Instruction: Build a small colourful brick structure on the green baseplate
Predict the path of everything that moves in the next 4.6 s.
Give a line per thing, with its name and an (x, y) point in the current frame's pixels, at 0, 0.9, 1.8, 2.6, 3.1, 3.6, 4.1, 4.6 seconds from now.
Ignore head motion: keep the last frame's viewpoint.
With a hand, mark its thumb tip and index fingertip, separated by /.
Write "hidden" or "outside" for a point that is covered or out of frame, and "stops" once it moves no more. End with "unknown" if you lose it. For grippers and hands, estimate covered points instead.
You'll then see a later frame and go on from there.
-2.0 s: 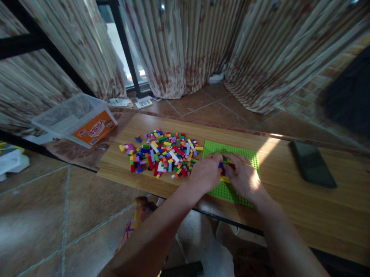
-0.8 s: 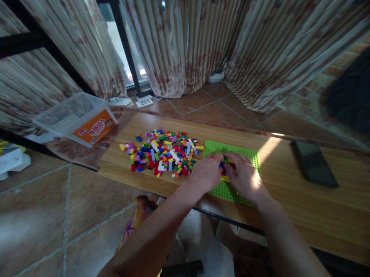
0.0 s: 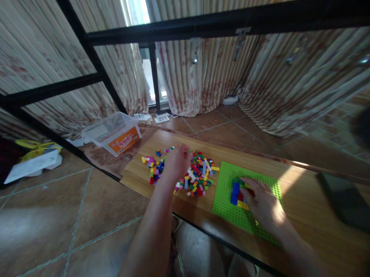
dark blue brick: hidden hidden (242, 184) (264, 191) (259, 192) (256, 192) (251, 189) (250, 188)
left hand: (190, 155)/(191, 153) (162, 166)/(165, 163) (238, 185)/(245, 184) (236, 184)/(240, 179) (237, 186)/(240, 181) (238, 186)/(242, 182) stops
right hand: (242, 188)/(240, 180) (241, 187)/(238, 179) (252, 185)/(243, 184) (266, 195)/(261, 191) (262, 196)/(260, 195) (260, 197)/(258, 194) (250, 194)/(253, 192) (251, 194)/(253, 189)

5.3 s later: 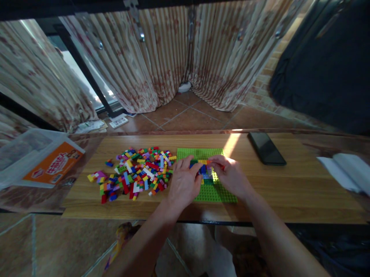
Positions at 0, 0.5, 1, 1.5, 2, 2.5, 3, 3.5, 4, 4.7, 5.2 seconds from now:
left hand: (201, 176)/(202, 165) (208, 183)/(205, 168) (206, 186)/(202, 168) (208, 186)/(203, 168) (208, 189)/(205, 170) (209, 189)/(206, 171) (204, 180)/(201, 170) (128, 163)/(125, 164) (131, 162)/(134, 161) (180, 162)/(181, 157) (185, 164)/(187, 163)
right hand: (213, 164)/(208, 163) (207, 163)/(205, 161) (202, 164)/(199, 160) (202, 162)/(199, 160) (214, 155)/(209, 158) (204, 162)/(203, 161) (203, 163)/(205, 162) (202, 162)/(204, 161) (202, 160)/(202, 159) (182, 169)/(182, 162) (182, 173)/(181, 165)

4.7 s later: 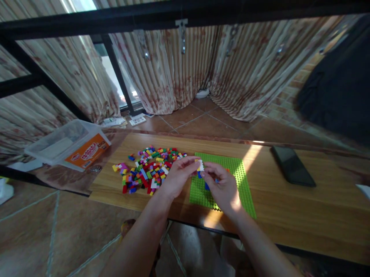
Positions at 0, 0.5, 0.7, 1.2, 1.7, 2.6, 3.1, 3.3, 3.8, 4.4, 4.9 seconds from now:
narrow white brick: (201, 165) (204, 168) (206, 165) (209, 165) (194, 173) (186, 171) hidden hidden hidden hidden hidden
small yellow brick: (197, 162) (198, 164) (197, 164) (198, 168) hidden hidden (193, 171) (199, 170) (232, 175) (230, 178) (233, 181)
left hand: (202, 165)/(202, 161) (207, 168)/(207, 167) (205, 166)/(205, 168) (212, 175)/(208, 174) (189, 166)/(186, 169) (182, 159)/(182, 160) (197, 169)/(200, 164) (201, 170)/(203, 166) (203, 171)/(204, 168) (204, 172)/(207, 169) (205, 172)/(206, 169)
right hand: (202, 172)/(202, 165) (203, 176)/(201, 168) (205, 174)/(204, 166) (209, 171)/(209, 165) (198, 176)/(197, 171) (190, 177)/(185, 176) (191, 177)/(192, 163) (198, 175)/(199, 166) (231, 180)/(229, 173) (230, 184)/(227, 176) (230, 186)/(232, 181)

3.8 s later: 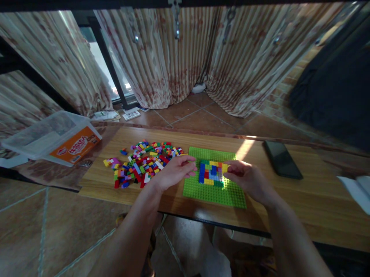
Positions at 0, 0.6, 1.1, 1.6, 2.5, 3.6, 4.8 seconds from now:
small yellow brick: (225, 168) (223, 172) (225, 174) (215, 176) (209, 174) stops
left hand: (196, 165)/(197, 162) (198, 166)/(200, 163) (198, 166)/(200, 163) (198, 167)/(200, 164) (207, 174)/(209, 167) (203, 175)/(202, 164) (209, 178)/(209, 177)
right hand: (224, 173)/(222, 167) (222, 177)/(220, 169) (222, 179)/(225, 175) (217, 181)/(215, 173) (212, 177)/(210, 171) (211, 174)/(210, 173) (211, 177)/(208, 174)

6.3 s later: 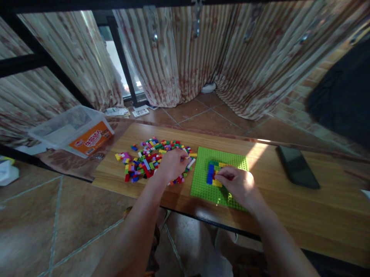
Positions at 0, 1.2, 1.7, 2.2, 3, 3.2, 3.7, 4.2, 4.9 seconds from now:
narrow white brick: (191, 163) (215, 173) (214, 175) stops
left hand: (189, 159)/(190, 161) (215, 179)/(213, 177) (217, 179)/(213, 178) (213, 172)/(210, 178) (216, 177)/(209, 177) (218, 177)/(210, 178) (184, 152)/(184, 158) (165, 155)/(167, 154) (136, 156)/(140, 155)
right hand: (216, 175)/(217, 178) (225, 169)/(222, 172) (217, 173)/(213, 173) (218, 171)/(215, 172) (219, 171)/(214, 172) (218, 172)/(214, 173) (219, 172)/(214, 173) (221, 170)/(218, 171) (219, 168)/(217, 166)

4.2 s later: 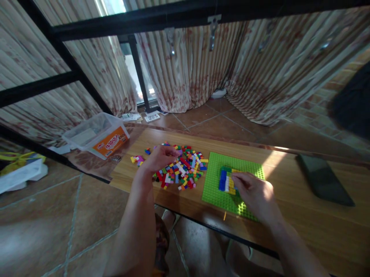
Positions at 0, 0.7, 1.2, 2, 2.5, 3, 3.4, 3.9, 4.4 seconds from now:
left hand: (177, 159)/(179, 158) (150, 159)/(153, 158) (168, 153)/(169, 150) (216, 184)/(216, 182) (224, 189)/(219, 186) (223, 190)/(223, 186) (222, 189)/(224, 187) (222, 189)/(223, 188) (225, 189)/(225, 187)
right hand: (235, 177)/(231, 178) (232, 174)/(230, 173) (230, 172)/(227, 171) (238, 169)/(234, 170) (240, 170)/(235, 171) (232, 174)/(228, 175) (228, 179)/(225, 181) stops

